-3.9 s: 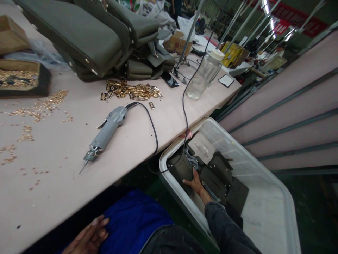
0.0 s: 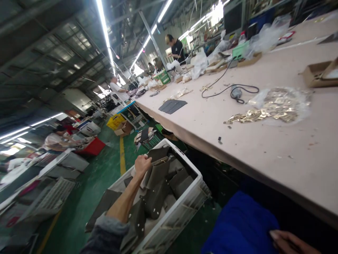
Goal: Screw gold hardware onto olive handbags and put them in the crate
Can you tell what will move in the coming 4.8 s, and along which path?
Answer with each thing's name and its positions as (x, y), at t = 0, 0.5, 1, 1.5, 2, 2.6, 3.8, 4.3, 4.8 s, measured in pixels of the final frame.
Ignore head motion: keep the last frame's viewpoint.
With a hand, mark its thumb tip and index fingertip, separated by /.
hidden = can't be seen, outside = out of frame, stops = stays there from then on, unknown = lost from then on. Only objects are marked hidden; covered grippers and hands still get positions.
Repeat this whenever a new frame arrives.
olive handbag: (157, 162) (255, 226) outside outside outside outside hidden hidden outside

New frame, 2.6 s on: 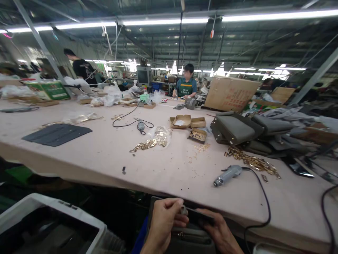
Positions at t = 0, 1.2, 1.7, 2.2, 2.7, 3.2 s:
olive handbag: (185, 233) hidden hidden (180, 247) (169, 248) (168, 252)
gold clasp frame: (265, 178) (262, 173) (217, 201) (189, 216) (173, 235) (172, 240)
right hand: (199, 221)/(195, 212) (261, 171)/(261, 171) (214, 209)/(211, 202) (189, 216)/(188, 213) (177, 228)/(176, 229) (174, 232)/(174, 234)

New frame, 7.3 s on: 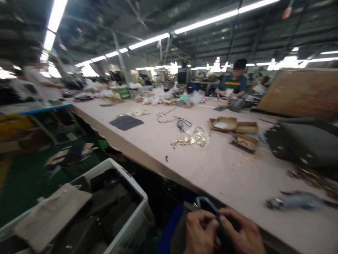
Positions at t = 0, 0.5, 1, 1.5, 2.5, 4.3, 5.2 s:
olive handbag: (193, 233) (213, 251) (215, 251) (218, 253) (212, 250) hidden (203, 251)
gold clasp frame: (218, 221) (219, 217) (219, 217) (221, 216) (214, 210) hidden (207, 209)
gold backing plate: hidden hidden hidden hidden hidden (182, 139) (213, 206)
left hand: (217, 213)/(216, 217) (220, 217)/(219, 220) (221, 221)/(221, 218) (222, 221)/(221, 217) (215, 212)/(215, 216) unknown
right hand: (214, 202)/(215, 206) (221, 212)/(219, 215) (221, 209)/(220, 214) (223, 209)/(220, 212) (227, 233)/(229, 218) (183, 142)/(182, 142) (214, 211)/(213, 202)

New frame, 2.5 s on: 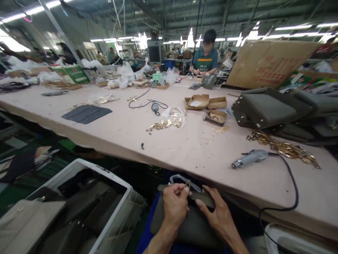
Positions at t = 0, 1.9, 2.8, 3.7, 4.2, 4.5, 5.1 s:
olive handbag: (187, 220) hidden (179, 224) (183, 225) (181, 225) stops
gold clasp frame: (188, 186) hidden (183, 186) (187, 195) stops
gold backing plate: hidden (152, 126) (186, 183) (187, 194) stops
right hand: (199, 201)/(201, 188) (153, 128)/(153, 128) (187, 187)/(187, 180) (189, 187)/(189, 186) (188, 187)/(187, 186) (188, 187)/(187, 187) (188, 192)/(183, 185)

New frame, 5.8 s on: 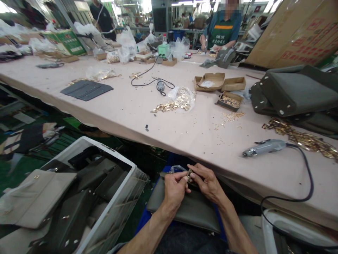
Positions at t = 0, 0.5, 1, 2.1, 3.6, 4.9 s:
olive handbag: (185, 206) (183, 208) (189, 192) (193, 189) (196, 189) (190, 197)
gold clasp frame: (189, 176) (187, 177) (189, 174) (190, 169) stops
gold backing plate: (189, 175) (187, 176) (189, 173) (190, 169) stops
grey electric screwdriver: (265, 147) (265, 147) (265, 147) (300, 152) (276, 153) (286, 158)
left hand: (188, 176)/(190, 171) (187, 176)/(190, 171) (191, 173)/(191, 175) (192, 170)/(189, 172) stops
right hand: (192, 174)/(186, 165) (191, 174)/(185, 166) (191, 171)/(187, 167) (290, 139)/(295, 139) (284, 138)/(286, 145) (287, 144)/(290, 149)

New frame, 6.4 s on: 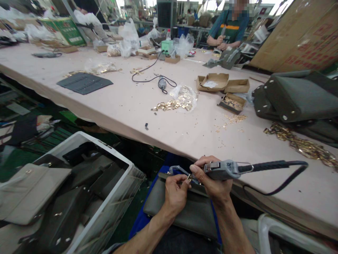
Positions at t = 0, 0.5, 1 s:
grey electric screwdriver: (221, 171) (290, 183) (292, 181)
left hand: (190, 179)/(192, 185) (190, 176)/(192, 176) (188, 179)/(194, 178)
right hand: (192, 166)/(196, 166) (273, 182)/(277, 174) (289, 171)/(289, 176)

